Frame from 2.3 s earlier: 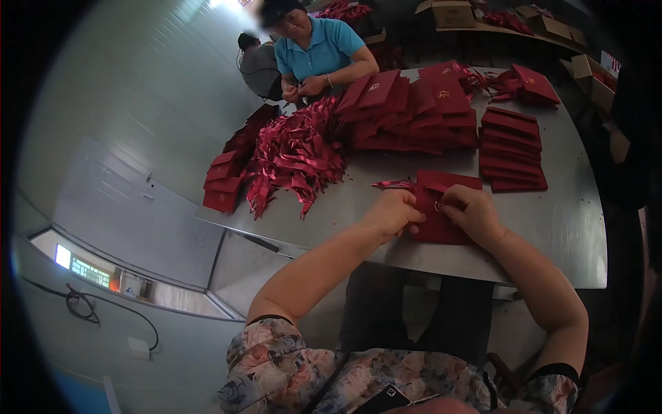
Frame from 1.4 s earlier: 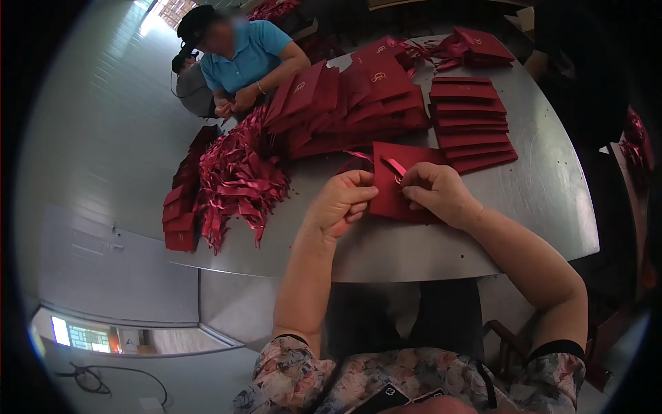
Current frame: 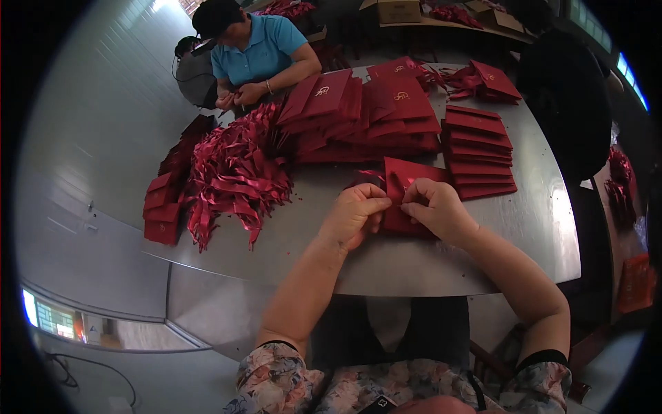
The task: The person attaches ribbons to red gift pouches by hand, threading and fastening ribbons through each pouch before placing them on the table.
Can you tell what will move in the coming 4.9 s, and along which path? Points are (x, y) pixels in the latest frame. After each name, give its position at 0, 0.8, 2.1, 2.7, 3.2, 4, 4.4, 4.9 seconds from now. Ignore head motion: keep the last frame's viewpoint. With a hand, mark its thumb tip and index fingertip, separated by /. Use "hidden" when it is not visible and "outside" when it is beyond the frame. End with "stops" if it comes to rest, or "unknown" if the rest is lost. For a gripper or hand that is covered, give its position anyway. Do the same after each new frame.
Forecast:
red gift pouch with gold logo: (412, 195) (424, 188) (420, 180) (426, 194) (423, 194) (408, 196) stops
red satin ribbon: (405, 184) (413, 180) (413, 172) (425, 193) (431, 185) (417, 188) (414, 183) (411, 182)
left hand: (388, 199)/(384, 195) (401, 205)/(398, 205) (392, 201)/(396, 194) (396, 214)/(398, 217) (400, 213)/(405, 214) (361, 217)/(359, 218) (350, 206)/(343, 193) (366, 220)/(363, 215)
right hand: (405, 209)/(407, 207) (411, 219)/(408, 211) (416, 207)/(413, 197) (452, 164)/(454, 161) (434, 179)/(432, 170) (428, 172)/(424, 159) stops

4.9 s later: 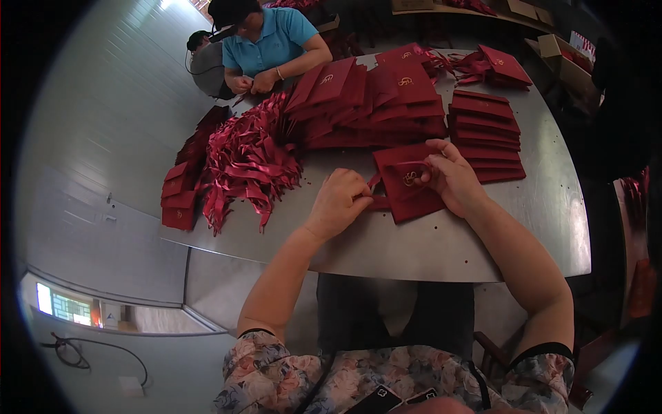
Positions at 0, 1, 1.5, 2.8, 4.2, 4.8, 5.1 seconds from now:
red gift pouch with gold logo: (410, 182) (412, 191) (407, 192) (547, 138) (503, 62) stops
red gift pouch with gold logo: (502, 176) (502, 176) (502, 176) (502, 176) (502, 176) (502, 176) (426, 187)
red satin ribbon: (414, 166) (382, 205) (376, 206) (522, 119) hidden hidden hidden
left hand: (370, 203)/(366, 197) (331, 214)/(330, 211) (324, 211)/(323, 206) (303, 191)/(301, 190) stops
right hand: (432, 157)/(427, 144) (428, 161)/(424, 154) (394, 246)/(399, 194) (564, 139)/(556, 131) (489, 118)/(489, 91) (502, 143)/(495, 131) (407, 224)/(410, 212)

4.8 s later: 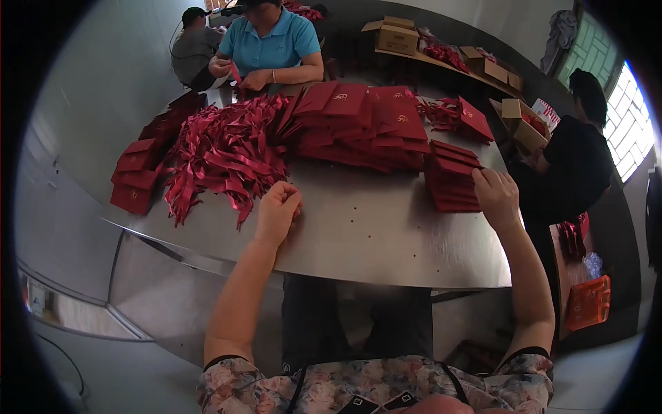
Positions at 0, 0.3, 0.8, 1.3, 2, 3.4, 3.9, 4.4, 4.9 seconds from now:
red gift pouch with gold logo: (459, 207) (405, 209) (390, 234) (390, 234) (390, 234) (390, 234) (384, 228) (385, 227) (393, 220)
red satin ribbon: hidden hidden hidden hidden (346, 195) (452, 221) (456, 236) (457, 236) (469, 241)
red satin ribbon: hidden hidden hidden hidden (362, 180) (396, 176) stops
left hand: (299, 194)/(298, 194) (299, 194)/(297, 194) (310, 205)/(306, 207) (308, 201)/(306, 202) (288, 187)/(290, 193) (337, 211)/(336, 216) (371, 206)/(368, 207) (371, 193)/(374, 197) (385, 182)/(389, 184)
right hand: (480, 181)/(478, 172) (404, 233)/(407, 224) (266, 170)/(272, 163) (271, 149)/(275, 145) (396, 169)/(395, 166) (425, 193)/(427, 192) (392, 208)/(396, 204) (392, 205)/(392, 197) (408, 189)/(407, 189)

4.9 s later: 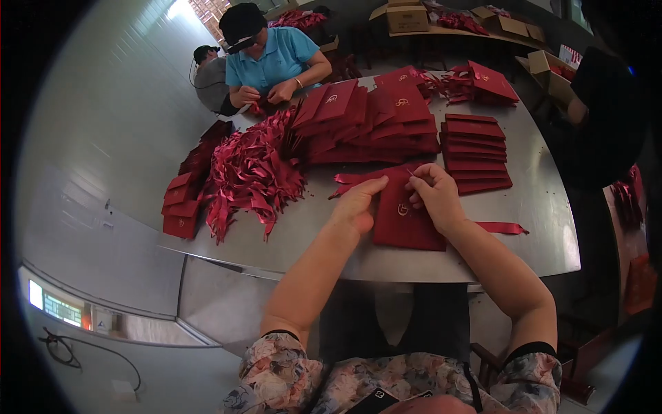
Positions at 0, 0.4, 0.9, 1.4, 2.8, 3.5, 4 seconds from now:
red gift pouch with gold logo: (410, 212) (412, 210) (412, 206) (413, 206) (413, 208) (419, 211) (426, 224)
red satin ribbon: (491, 227) (509, 234) (500, 227) (501, 228) (486, 219) (479, 218) (495, 223)
left hand: (385, 175)/(393, 176) (383, 176)/(389, 176) (390, 184)/(387, 177) (390, 187)/(389, 178) (392, 189)/(392, 178) (394, 187)/(399, 181) (389, 204)/(394, 205)
right hand: (412, 178)/(412, 178) (406, 175)/(406, 173) (407, 178)/(406, 176) (406, 179)/(404, 177) (405, 183)/(405, 181) (407, 188)/(405, 182) (403, 206)/(397, 193)

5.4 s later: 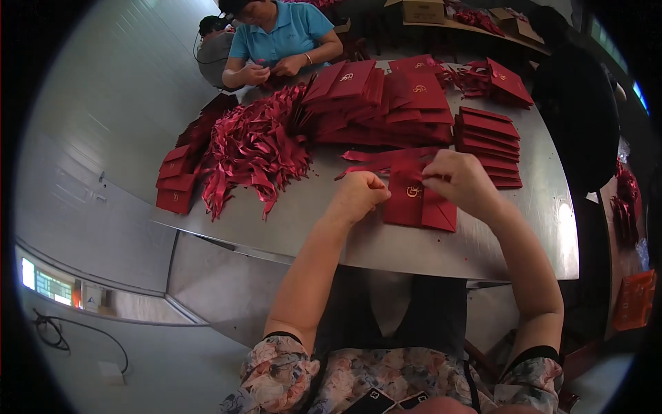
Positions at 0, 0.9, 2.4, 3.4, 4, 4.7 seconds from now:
red gift pouch with gold logo: (420, 199) (416, 204) (420, 195) (430, 179) (433, 185) (428, 193)
red satin ribbon: (414, 174) (420, 172) (430, 163) (427, 169) (429, 171) (430, 192)
left hand: (385, 189)/(385, 195) (388, 190)/(388, 189) (406, 191)/(400, 182) (404, 186)/(404, 188) (405, 200)/(411, 198) (405, 204)/(407, 204)
right hand: (434, 182)/(431, 177) (421, 178)/(417, 176) (424, 176)/(421, 168) (412, 199)/(408, 192) (418, 195)/(416, 189) (434, 174)/(440, 170)

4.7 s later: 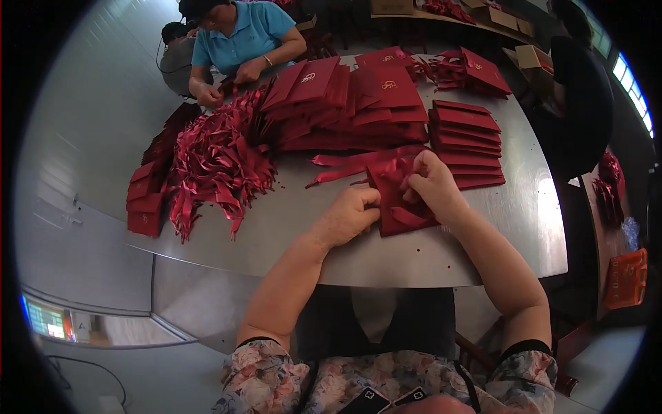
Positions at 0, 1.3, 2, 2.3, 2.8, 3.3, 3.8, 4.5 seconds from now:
red gift pouch with gold logo: (403, 197) (403, 197) (396, 198) (398, 212) (417, 246) (395, 222) (395, 222) (390, 217)
red satin ribbon: (405, 197) (408, 182) (367, 197) (367, 218) (355, 278) (336, 219) (336, 219) (340, 251)
red satin ribbon: (346, 171) (346, 171) (346, 171) (346, 171) (346, 171) (378, 164) (557, 149) (469, 226)
left hand: (379, 215)/(381, 214) (361, 199)/(354, 193) (316, 211)/(313, 206) (310, 216)/(305, 211) (266, 171)/(271, 183) (272, 169)/(280, 184) (294, 180)/(295, 190) (359, 184)/(362, 189)
right hand: (409, 179)/(415, 174) (412, 168)/(419, 152) (395, 193)/(398, 186) (388, 288)/(387, 228) (406, 243)/(390, 218) (315, 174)/(309, 168) (601, 83)/(596, 78) (387, 192)/(390, 185)

